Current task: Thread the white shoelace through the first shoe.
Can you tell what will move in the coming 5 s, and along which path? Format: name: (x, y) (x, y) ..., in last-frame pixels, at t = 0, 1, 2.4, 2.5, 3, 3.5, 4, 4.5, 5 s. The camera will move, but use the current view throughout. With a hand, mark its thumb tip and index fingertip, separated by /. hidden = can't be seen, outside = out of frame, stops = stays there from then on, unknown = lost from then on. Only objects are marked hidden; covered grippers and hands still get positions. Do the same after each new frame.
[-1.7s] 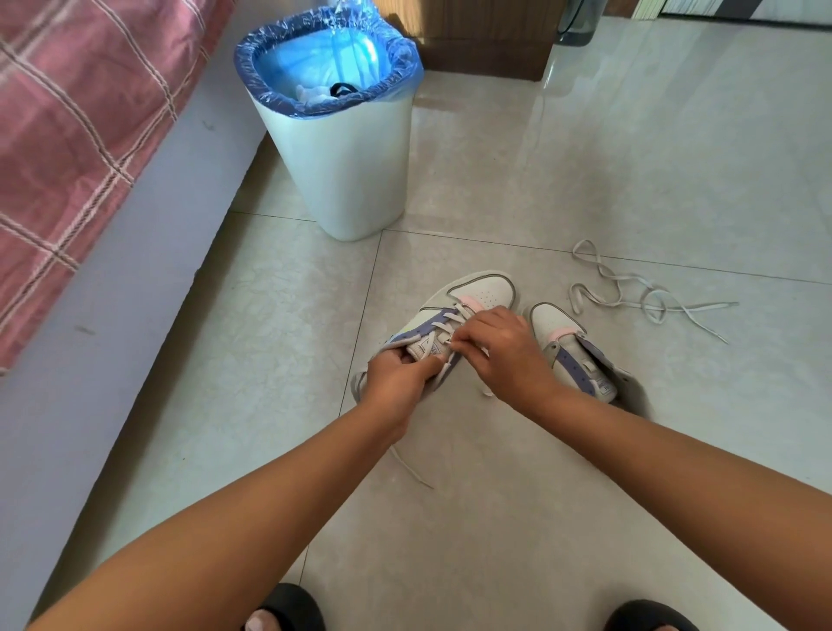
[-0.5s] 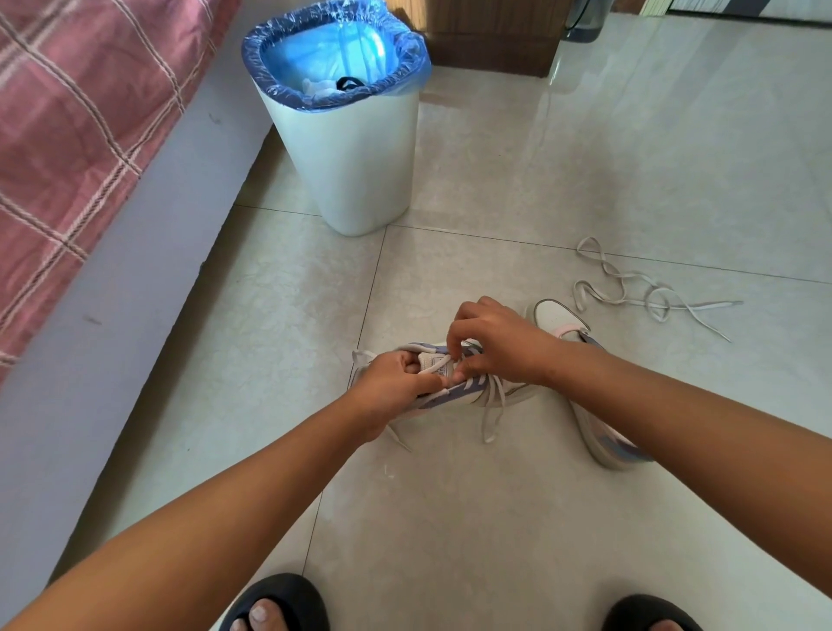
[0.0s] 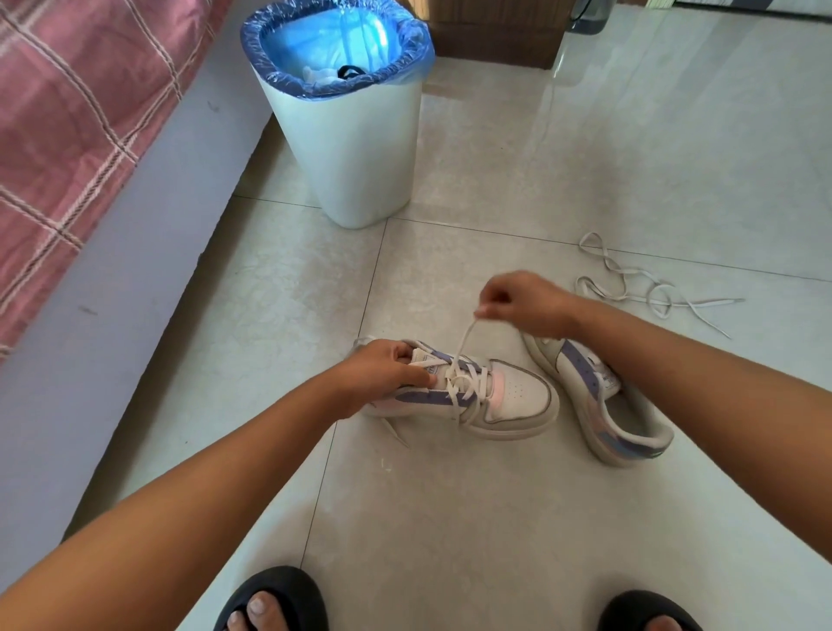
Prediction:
white and purple sneaker: (458, 390) (439, 385) (443, 382) (446, 379) (439, 379) (438, 380) (406, 417) stops
white shoelace: (462, 368) (444, 353) (441, 351) (436, 343) (445, 337) (452, 326) (404, 367) (398, 375) (342, 348)
left hand: (434, 382)/(435, 367) (407, 323)/(419, 328) (411, 312)/(411, 347) (400, 278)/(403, 318) (429, 239)/(445, 254) (434, 341)/(439, 357) (427, 291)/(438, 314) (336, 257)/(394, 288) (284, 246)/(296, 252)
right hand: (482, 300)/(491, 301) (475, 298)/(493, 294) (460, 356)/(450, 324) (454, 349)/(443, 319) (459, 290)/(444, 301) (576, 200)/(565, 206) (521, 211)/(503, 228) (379, 287)/(364, 316) (333, 382)/(322, 404)

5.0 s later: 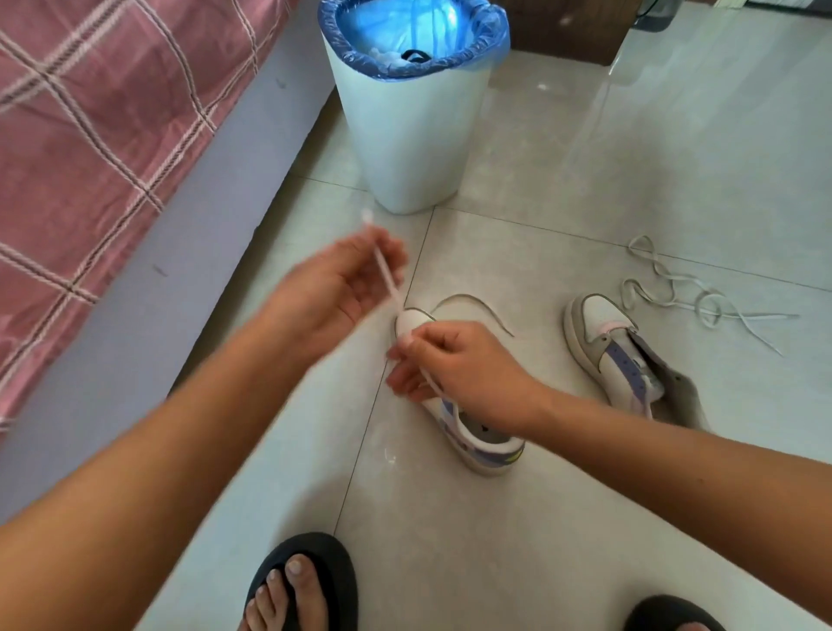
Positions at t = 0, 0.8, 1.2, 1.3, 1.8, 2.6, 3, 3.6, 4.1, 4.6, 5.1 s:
white and purple sneaker: (451, 414) (447, 382) (476, 309) (484, 288) (503, 265) (503, 262) (501, 260) (514, 244) (531, 254) (506, 298) (532, 329)
white shoelace: (406, 325) (444, 346) (471, 291) (481, 277) (501, 263) (501, 257) (497, 255) (499, 249) (502, 236) (496, 284) (539, 299)
left hand: (359, 221)/(371, 228) (444, 353)/(447, 362) (457, 308)/(465, 321) (476, 301)/(483, 315) (490, 278)/(499, 291) (503, 283)/(505, 288) (502, 276)/(507, 285) (508, 280)/(512, 268) (502, 258)/(506, 246) (527, 205)/(529, 220) (451, 175)/(457, 155)
right hand: (394, 358)/(381, 378) (456, 373)/(456, 382) (502, 311)/(506, 314) (513, 303)/(513, 301) (539, 286)/(539, 279) (536, 282)/(537, 272) (533, 285)/(534, 276) (534, 279)/(540, 271) (529, 274)/(532, 271) (532, 270)/(542, 284) (571, 269)/(569, 275)

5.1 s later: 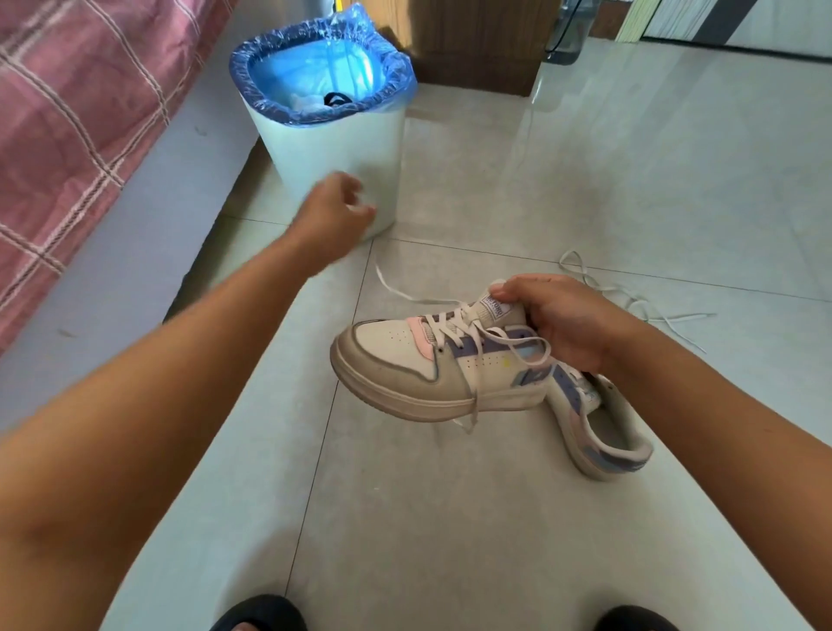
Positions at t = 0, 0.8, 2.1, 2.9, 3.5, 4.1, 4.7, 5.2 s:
white and purple sneaker: (449, 362) (462, 370) (407, 362) (407, 402) stops
white shoelace: (462, 328) (464, 335) (408, 344) (400, 365) (367, 354) (408, 368) stops
left hand: (369, 214)/(375, 194) (353, 244)/(347, 253) (398, 381)/(393, 386) (256, 298)/(261, 319) (131, 230)/(138, 220) (381, 365)/(380, 363) (391, 375)/(376, 355) (398, 377)/(388, 361)
right hand: (489, 296)/(485, 303) (488, 292)/(488, 308) (423, 375)/(421, 366) (425, 378)/(419, 369) (394, 367)/(394, 366) (422, 389)/(416, 407) (417, 393)/(406, 402) (417, 394)/(408, 404)

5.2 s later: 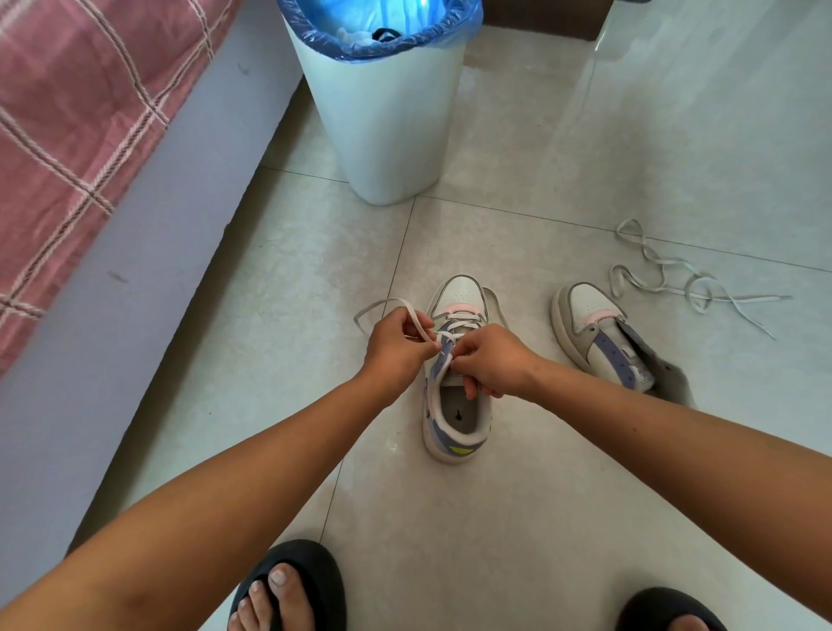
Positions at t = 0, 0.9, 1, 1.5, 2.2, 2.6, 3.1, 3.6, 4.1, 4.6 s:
white and purple sneaker: (452, 372) (455, 361) (454, 363) (452, 363) (451, 358) (450, 357) (417, 350) (382, 336) (387, 341) (394, 344)
white shoelace: (452, 329) (456, 335) (456, 332) (453, 331) (455, 326) (459, 326) (431, 321) (398, 305) (402, 309) (397, 304)
left hand: (440, 342)/(431, 325) (436, 391)/(427, 396) (434, 393)/(428, 394) (445, 376)/(420, 367) (427, 366)/(417, 371) (430, 367)/(418, 376) (389, 355)/(381, 372) (358, 344)/(349, 367) (373, 352)/(356, 367) (393, 323)/(394, 321)
right hand: (459, 360)/(449, 370) (485, 419)/(473, 419) (541, 506)/(533, 501) (463, 373)/(470, 360) (461, 427)/(474, 435) (482, 322)/(485, 328) (601, 250)/(599, 255) (676, 208)/(663, 228) (532, 336)/(528, 347) (411, 313)/(421, 308)

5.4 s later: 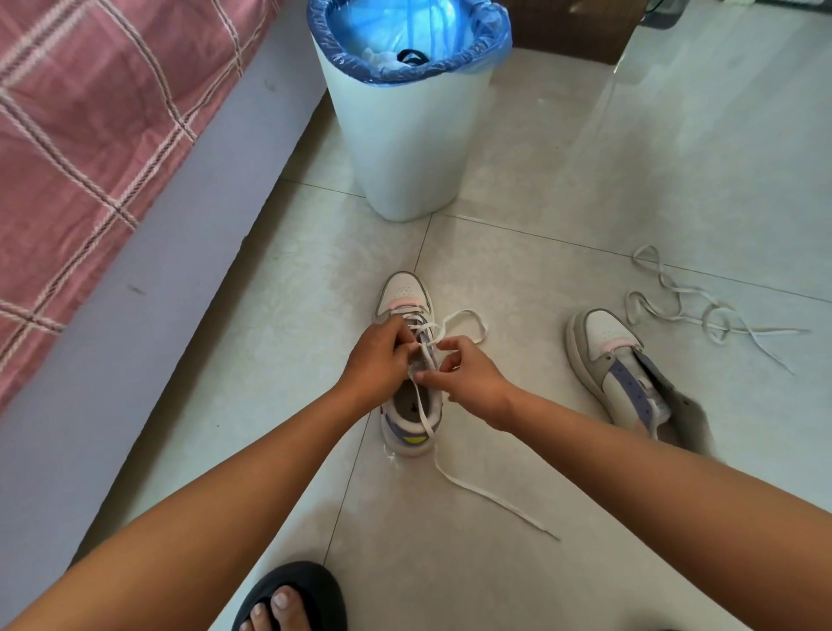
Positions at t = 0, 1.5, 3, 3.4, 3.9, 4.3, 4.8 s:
white and purple sneaker: (413, 362) (455, 357) (448, 371) stops
white shoelace: (422, 328) (456, 323) (451, 350) (440, 349) (445, 331) (449, 329) (443, 337)
left hand: (411, 337)/(411, 345) (454, 342)/(439, 328) (392, 369)/(386, 386) (398, 365)/(380, 377) (399, 335)/(407, 361) (292, 385)/(298, 402) (386, 346)/(391, 346)
right hand: (413, 370)/(434, 346) (463, 347)/(482, 322) (467, 365)/(467, 357) (465, 359)/(471, 361) (469, 310)/(472, 324) (487, 313)/(484, 324) (452, 362)/(453, 358)

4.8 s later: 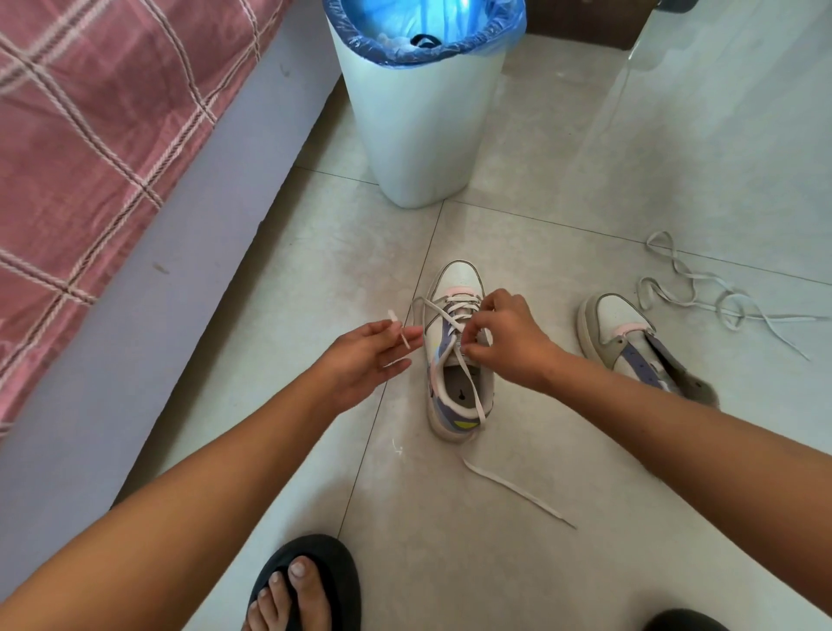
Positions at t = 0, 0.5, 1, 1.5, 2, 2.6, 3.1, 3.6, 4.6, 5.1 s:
white shoelace: (455, 319) (455, 318) (456, 320) (470, 336) stops
left hand: (399, 327)/(404, 326) (433, 336)/(428, 330) (442, 344)/(444, 338) (446, 364)/(436, 361) (450, 362)/(435, 357) (441, 317)/(448, 330) (448, 336)/(443, 331) (442, 354)/(436, 334) (451, 385)/(442, 379) (454, 376)/(442, 375)
right hand: (464, 344)/(465, 340) (450, 347)/(455, 342) (451, 347)/(453, 346) (590, 534)/(583, 522) (464, 359)/(471, 347) (472, 361)/(476, 362) (459, 370)/(465, 374) (469, 365)/(476, 367) (454, 392)/(462, 409) (580, 342)/(587, 349)

